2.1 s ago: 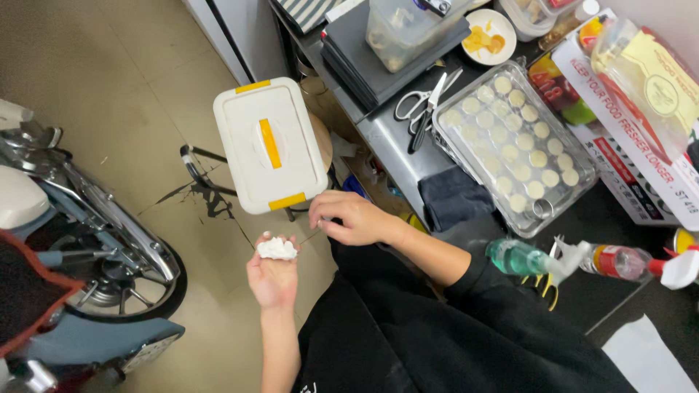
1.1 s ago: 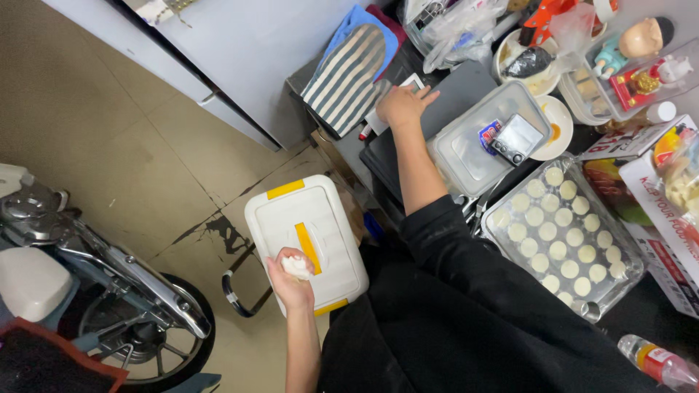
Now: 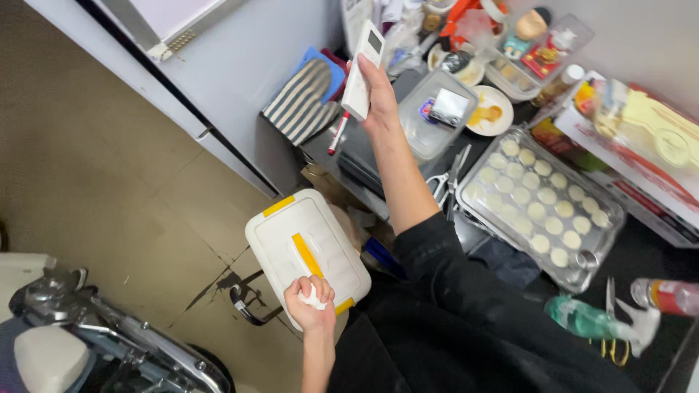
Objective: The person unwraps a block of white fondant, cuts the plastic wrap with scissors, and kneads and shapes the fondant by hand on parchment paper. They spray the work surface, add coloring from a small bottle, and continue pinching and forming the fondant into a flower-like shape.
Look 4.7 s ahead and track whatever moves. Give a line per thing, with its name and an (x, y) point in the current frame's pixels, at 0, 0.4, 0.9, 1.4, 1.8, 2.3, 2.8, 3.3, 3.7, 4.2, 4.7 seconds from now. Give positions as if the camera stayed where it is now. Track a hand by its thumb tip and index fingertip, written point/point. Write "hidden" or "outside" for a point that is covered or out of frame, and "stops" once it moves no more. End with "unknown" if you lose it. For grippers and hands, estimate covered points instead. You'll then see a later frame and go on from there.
white fondant lump: (312, 297) (395, 349) outside outside outside outside (356, 370) (315, 367) (326, 369) outside outside
white remote control: (363, 70) (652, 308) outside outside outside outside (377, 258) (319, 140) (341, 134) (381, 156) hidden
left hand: (293, 279)/(306, 295) (383, 330)/(399, 328) outside outside outside (516, 372)/(534, 391) (345, 352)/(354, 355) (299, 373)/(309, 358) (312, 356)/(319, 351) (370, 315)/(392, 306) outside
right hand: (363, 52)/(357, 48) (673, 314)/(675, 272) outside outside outside outside (366, 243)/(358, 236) (309, 125)/(308, 118) (314, 128)/(316, 128) (395, 358)/(394, 339) outside

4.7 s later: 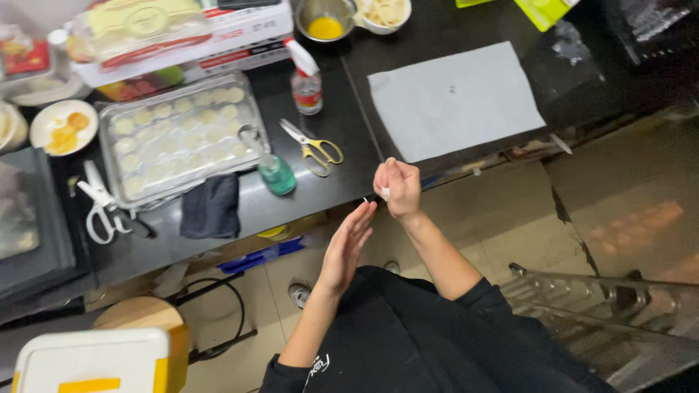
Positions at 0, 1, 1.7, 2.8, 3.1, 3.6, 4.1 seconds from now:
white fondant lump: (386, 192) (485, 103) hidden (470, 105) (467, 92) stops
left hand: (346, 224)/(366, 205) (484, 107)/(482, 101) (473, 87)/(461, 81) (443, 77)/(423, 74) (437, 82)/(428, 82) (457, 69)/(437, 65) (456, 62)/(433, 53)
right hand: (387, 165)/(386, 188) (490, 105)/(483, 93) (470, 102)/(469, 100) (482, 111)/(474, 100) (478, 97)/(473, 92) (458, 83)/(457, 89) (469, 93)/(469, 83)

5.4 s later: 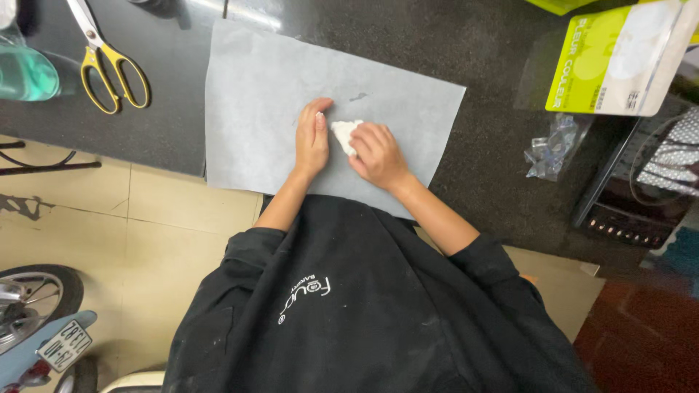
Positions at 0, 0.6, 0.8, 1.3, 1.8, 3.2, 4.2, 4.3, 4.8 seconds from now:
white fondant lump: (345, 134) (346, 139) (347, 139) (347, 139) (347, 140) (333, 138) (343, 142) (341, 142) (341, 148)
left hand: (320, 114)/(329, 104) (340, 111)/(339, 99) (379, 109)/(368, 84) (375, 101)/(353, 66) (359, 87)/(343, 56) (335, 141)/(327, 120) (362, 92)/(338, 60) (359, 88)/(338, 56) (326, 78)/(335, 77)
right hand: (350, 157)/(350, 146) (343, 132)/(348, 125) (361, 127)/(355, 123) (364, 138)/(366, 128) (354, 150)/(355, 129) (341, 142)/(345, 131) (355, 167)/(358, 159) (355, 168)/(358, 161) (340, 156)/(343, 132)

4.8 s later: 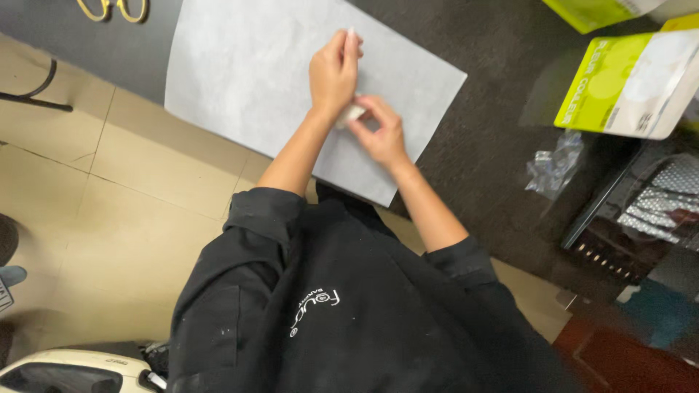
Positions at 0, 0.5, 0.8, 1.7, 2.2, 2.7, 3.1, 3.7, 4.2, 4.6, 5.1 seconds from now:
white fondant lump: (351, 115) (267, 225) (267, 241) hidden hidden hidden hidden hidden hidden hidden hidden
small dark food coloring bottle: hidden hidden hidden (393, 158) (393, 158) (393, 158) (393, 158) (399, 157) (389, 226) (364, 235) (368, 268)
clear plastic box lid with pink handle: hidden hidden (336, 185) (362, 181) (366, 183) (369, 176) (382, 183) (390, 182) (371, 177) (365, 206) hidden
left hand: (350, 33)/(359, 38) (253, 198)/(281, 191) (247, 223)/(262, 235) (355, 173)/(359, 169) (356, 188)/(361, 181) (360, 177)/(360, 169) (368, 174)/(369, 171) (376, 175)/(375, 171) (367, 192)/(367, 181) (361, 240)/(362, 227) (363, 279)/(363, 260)
right hand: (348, 124)/(356, 97) (275, 219)/(273, 213) (272, 244)/(270, 239) (371, 187)/(369, 184) (381, 193)/(390, 186) (384, 188)/(392, 184) (412, 187)/(416, 187) (396, 162)/(403, 153) (399, 229)/(405, 222) (371, 243)/(373, 234) (392, 269)/(388, 261)

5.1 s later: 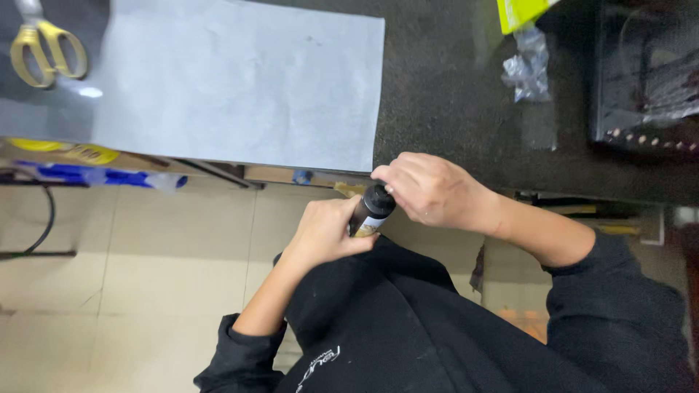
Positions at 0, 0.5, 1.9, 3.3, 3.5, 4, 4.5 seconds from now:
white fondant lump: hidden hidden (264, 21) (242, 12) (243, 13) (235, 1) outside
small dark food coloring bottle: (370, 212) (370, 121) outside outside outside outside outside
left hand: (375, 238)/(364, 216) (368, 172)/(352, 140) (255, 24)/(266, 10) (233, 22)/(242, 1) (233, 20)/(242, 1) (222, 6)/outside outside
right hand: (393, 189)/(382, 176) (358, 133)/(342, 108) outside outside outside outside (297, 24)/(290, 26)

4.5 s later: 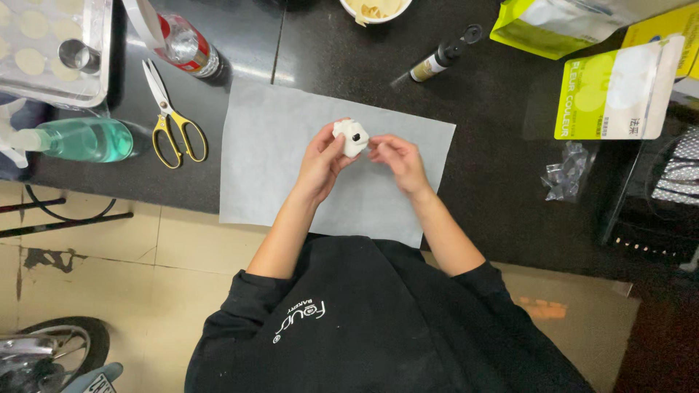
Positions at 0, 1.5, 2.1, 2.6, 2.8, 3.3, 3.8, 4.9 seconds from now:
white fondant lump: (351, 136) (369, 177) (372, 182) (373, 198) (374, 202) (385, 240) (364, 167) (341, 181)
left hand: (339, 135)/(348, 120) (359, 176)/(364, 170) (361, 196)/(366, 170) (369, 207)/(373, 186) (372, 214)/(372, 193) (375, 236)/(380, 234) (347, 177)/(349, 160) (338, 180)/(338, 165)
right hand: (385, 143)/(377, 136) (386, 173)/(377, 169) (386, 180)/(384, 174) (380, 212)/(375, 184) (384, 210)/(379, 190) (406, 242)/(395, 236) (392, 188)/(385, 168) (348, 190)/(345, 177)

